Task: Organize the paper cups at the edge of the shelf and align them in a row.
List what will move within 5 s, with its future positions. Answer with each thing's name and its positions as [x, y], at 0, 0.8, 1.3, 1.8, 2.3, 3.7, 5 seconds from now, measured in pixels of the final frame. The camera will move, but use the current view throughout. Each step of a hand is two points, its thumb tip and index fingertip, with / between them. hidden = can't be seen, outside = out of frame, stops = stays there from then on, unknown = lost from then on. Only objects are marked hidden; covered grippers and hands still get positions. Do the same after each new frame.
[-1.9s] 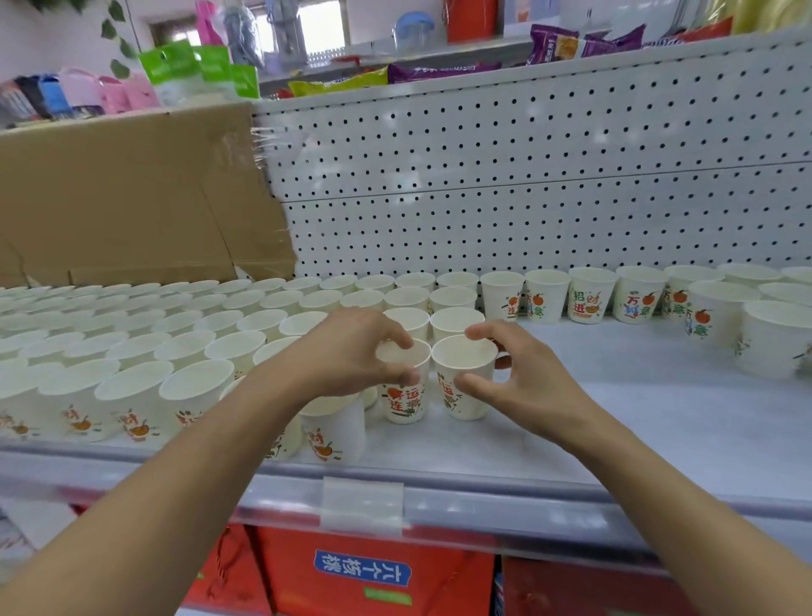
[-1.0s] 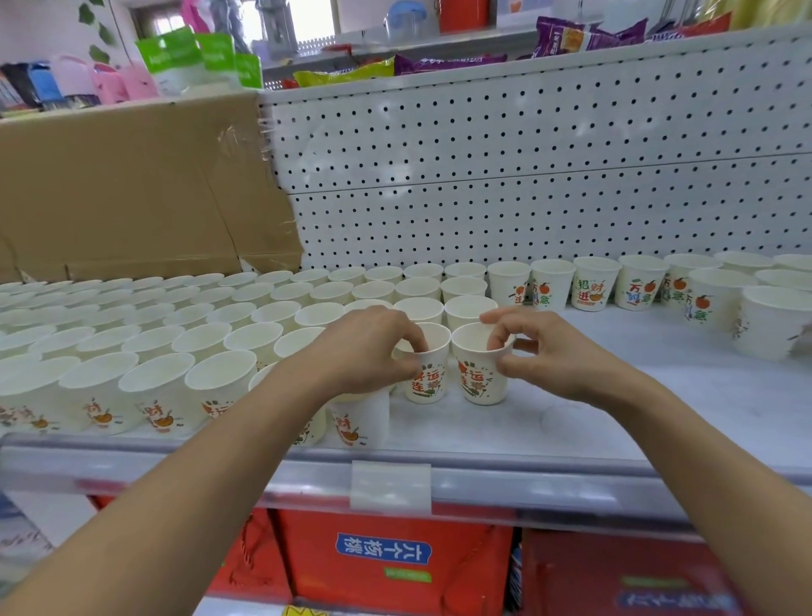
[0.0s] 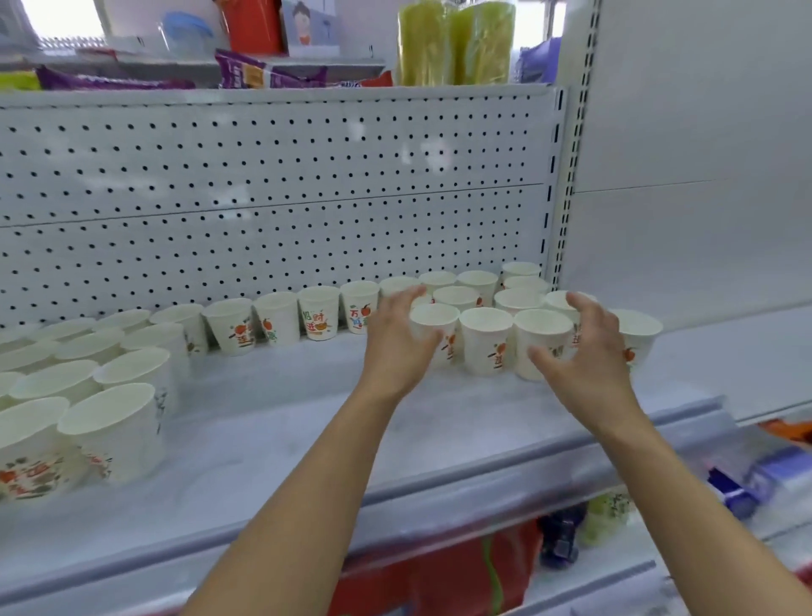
white paper cup with orange print: [435, 334] [255, 438] [93, 493] [68, 478] [60, 491] outside outside
white paper cup with green and orange print: [542, 342] [327, 423] [177, 466] [177, 465] [126, 480] [88, 475] [88, 475]
white paper cup with fruit print: [408, 316] [408, 316] [408, 316] [408, 316] [408, 316] [408, 316] [337, 309]
white paper cup with fruit print: [455, 298] [455, 298] [455, 298] [455, 298] [455, 298] [455, 298] [424, 311]
left hand: [440, 329]/[424, 289] [272, 426]/[229, 443] [81, 502]/[35, 512] outside outside [116, 350]/[140, 336] [327, 299]/[336, 299]
right hand: [534, 349]/[564, 299] [338, 424]/[341, 426] [174, 474]/[159, 428] [113, 482]/[149, 390] [59, 509]/[106, 409] [158, 412]/[147, 379] [437, 290]/[437, 294]

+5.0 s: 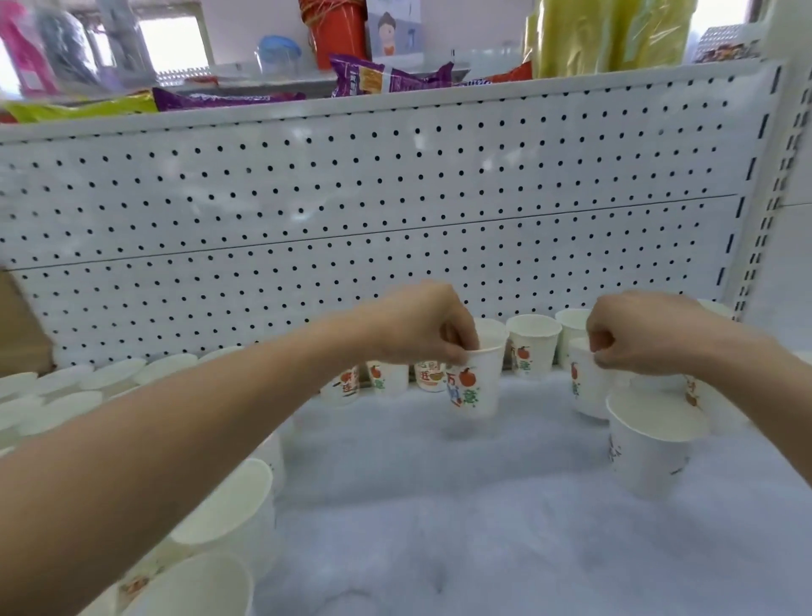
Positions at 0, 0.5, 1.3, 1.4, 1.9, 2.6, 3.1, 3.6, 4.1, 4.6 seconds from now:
white paper cup with fruit print: [475, 370] [325, 409] [316, 407] [314, 407] [328, 392] [328, 392] [328, 392] [328, 392] hidden hidden
white paper cup with fruit print: [595, 378] [380, 407] [351, 401] [350, 402] [377, 407] [377, 407] [377, 407] [377, 407] hidden hidden
white paper cup with red lettering: [652, 439] [652, 439] [652, 439] [652, 439] [652, 439] [467, 467] [321, 467] [319, 468] [323, 478] [323, 478]
white paper cup with orange print: [713, 401] [713, 401] [713, 401] [713, 401] [713, 401] [534, 430] [395, 439] [389, 438] [389, 422] [389, 422]
left hand: [465, 357]/[476, 357] [334, 395]/[341, 386] [323, 399]/[330, 389] [325, 399]/[330, 384] [678, 418]/[613, 325] [497, 470]/[469, 402] [327, 482]/[334, 405] [325, 465]/[332, 453] [456, 444]/[448, 389] outside
right hand: [607, 347]/[611, 354] [418, 374]/[407, 383] [389, 383]/[378, 383] [394, 380]/[377, 372] [631, 400]/[618, 360] [569, 418]/[559, 419] [419, 422]/[403, 426] [393, 435]/[388, 432] [469, 441]/[449, 395] outside

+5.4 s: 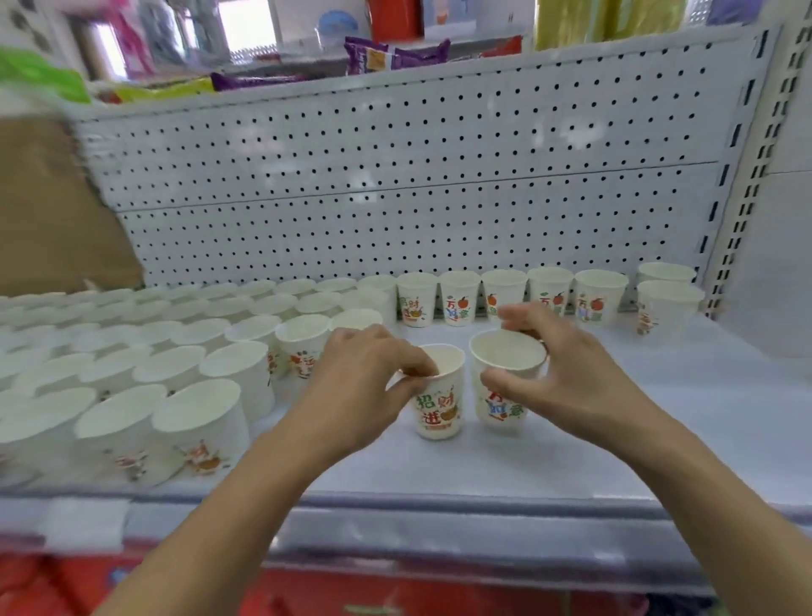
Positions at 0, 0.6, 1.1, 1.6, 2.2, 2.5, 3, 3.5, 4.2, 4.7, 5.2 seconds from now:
white paper cup with green and orange print: [438, 391] [297, 384] [283, 375] [283, 375] [283, 375] [283, 375] [283, 375] [283, 375] hidden hidden hidden
white paper cup with fruit print: [505, 377] [359, 386] [344, 368] stops
white paper cup with fruit print: [599, 296] [599, 296] [599, 296] [599, 296] [550, 339] [489, 375] [304, 423] [283, 428] [256, 430] stops
white paper cup with red lettering: [666, 310] [666, 310] [666, 310] [657, 312] [611, 322] [543, 353] [404, 408] [345, 426] [338, 419] stops
left hand: [431, 374]/[441, 367] [283, 366]/[296, 360] [336, 365]/[345, 330] [607, 301]/[611, 269] [558, 311]/[571, 297] [494, 360]/[509, 347] [288, 429]/[304, 412] [270, 440]/[283, 418] [421, 290]/[434, 283] [393, 266]/[393, 259] [401, 310]/[386, 289]
right hand: [480, 371]/[493, 302] [329, 385]/[348, 323] [343, 365]/[368, 311] [647, 304]/[655, 275] [638, 309]/[632, 305] [572, 341]/[566, 341] [410, 406]/[408, 413] [352, 423]/[337, 435] [527, 315]/[516, 309] [482, 272]/[476, 256] [454, 281]/[448, 276]

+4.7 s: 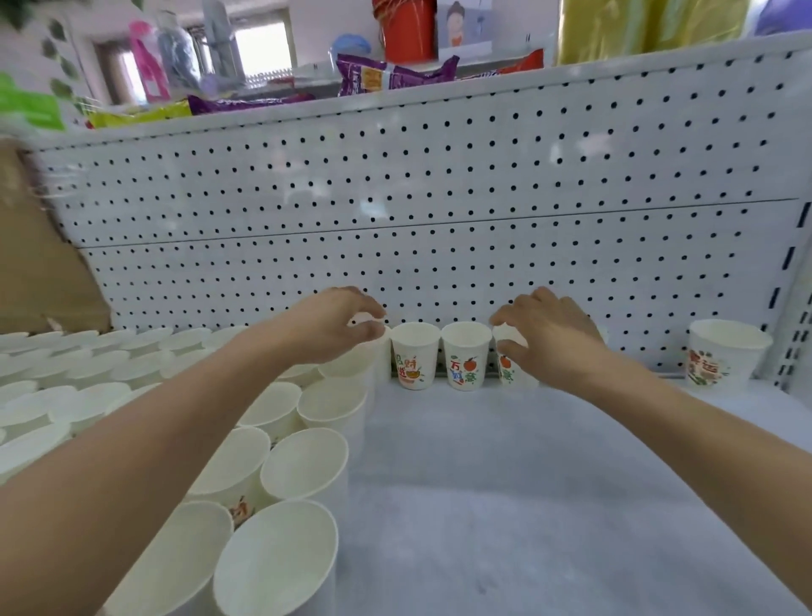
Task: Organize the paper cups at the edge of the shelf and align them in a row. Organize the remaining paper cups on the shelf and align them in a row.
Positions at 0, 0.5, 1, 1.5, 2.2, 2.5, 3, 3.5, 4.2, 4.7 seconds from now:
white paper cup with fruit print: [466, 354] [461, 354] [410, 390] [383, 386] stops
white paper cup with fruit print: [514, 357] [514, 357] [514, 357] [514, 357] [430, 405] [395, 433] [386, 421] stops
white paper cup with fruit print: [577, 347] [577, 347] [577, 347] [572, 355] [522, 424] [455, 460] [420, 479] [420, 479] [420, 479] [414, 468]
white paper cup with red lettering: [723, 354] [723, 354] [723, 354] [723, 354] [723, 354] [723, 354] [723, 354] [697, 361] outside outside
left hand: [384, 323]/[386, 312] [390, 383]/[378, 346] [375, 376]/[378, 342] [470, 336]/[490, 316] [431, 393]/[442, 389] [408, 430]/[415, 420] [416, 395]/[440, 396] [424, 419]/[443, 417] outside/[340, 485] outside/[317, 544]
right hand: [495, 331]/[488, 309] [460, 339]/[453, 330] [428, 374]/[422, 377] [574, 346]/[568, 318] [542, 410]/[532, 411] [464, 451]/[459, 452] [498, 409]/[492, 379] [704, 354]/[710, 356] outside [435, 437]/[438, 439]

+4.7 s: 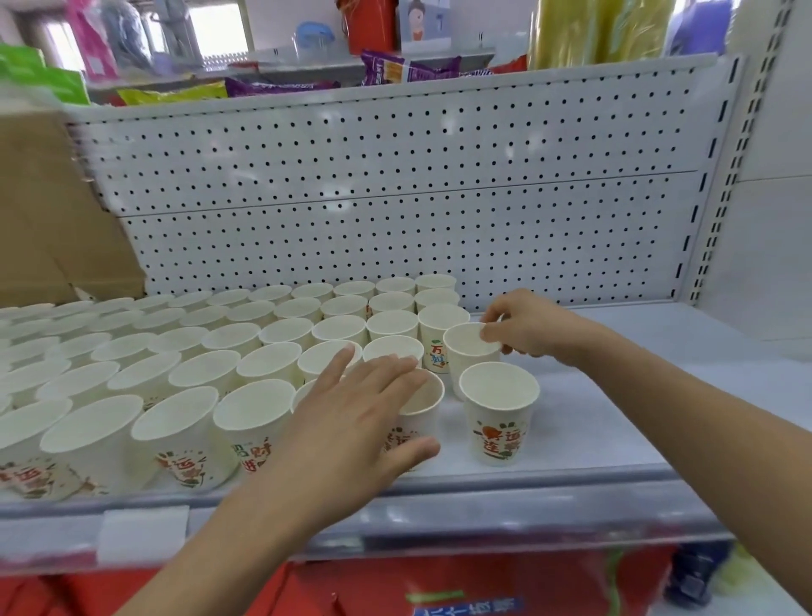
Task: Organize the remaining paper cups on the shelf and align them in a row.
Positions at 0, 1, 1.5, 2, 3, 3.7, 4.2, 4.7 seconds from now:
white paper cup with fruit print: [325, 419] [325, 419] [325, 419] [327, 423] [321, 435] [326, 429] [311, 461] [319, 449]
white paper cup with red lettering: [414, 409] [414, 409] [414, 409] [414, 409] [414, 409] [401, 422] [405, 403] [405, 403]
white paper cup with fruit print: [471, 351] [450, 353] stops
white paper cup with red lettering: [499, 410] [479, 418] [466, 419] [464, 417] [461, 431] [465, 421] stops
left hand: [443, 443]/[428, 385] [419, 424]/[418, 413] [355, 418]/[358, 367] [324, 437]/[336, 420] [360, 408]/[370, 367] [325, 433]/[336, 411] [184, 435]/[202, 402] [174, 442]/[199, 420]
right hand: [482, 331]/[481, 335] [505, 326]/[468, 364] [504, 362]/[476, 332] [460, 422]/[465, 421] [451, 423]/[445, 388] [404, 422]/[408, 419] [275, 433]/[281, 399] [243, 433]/[257, 426]

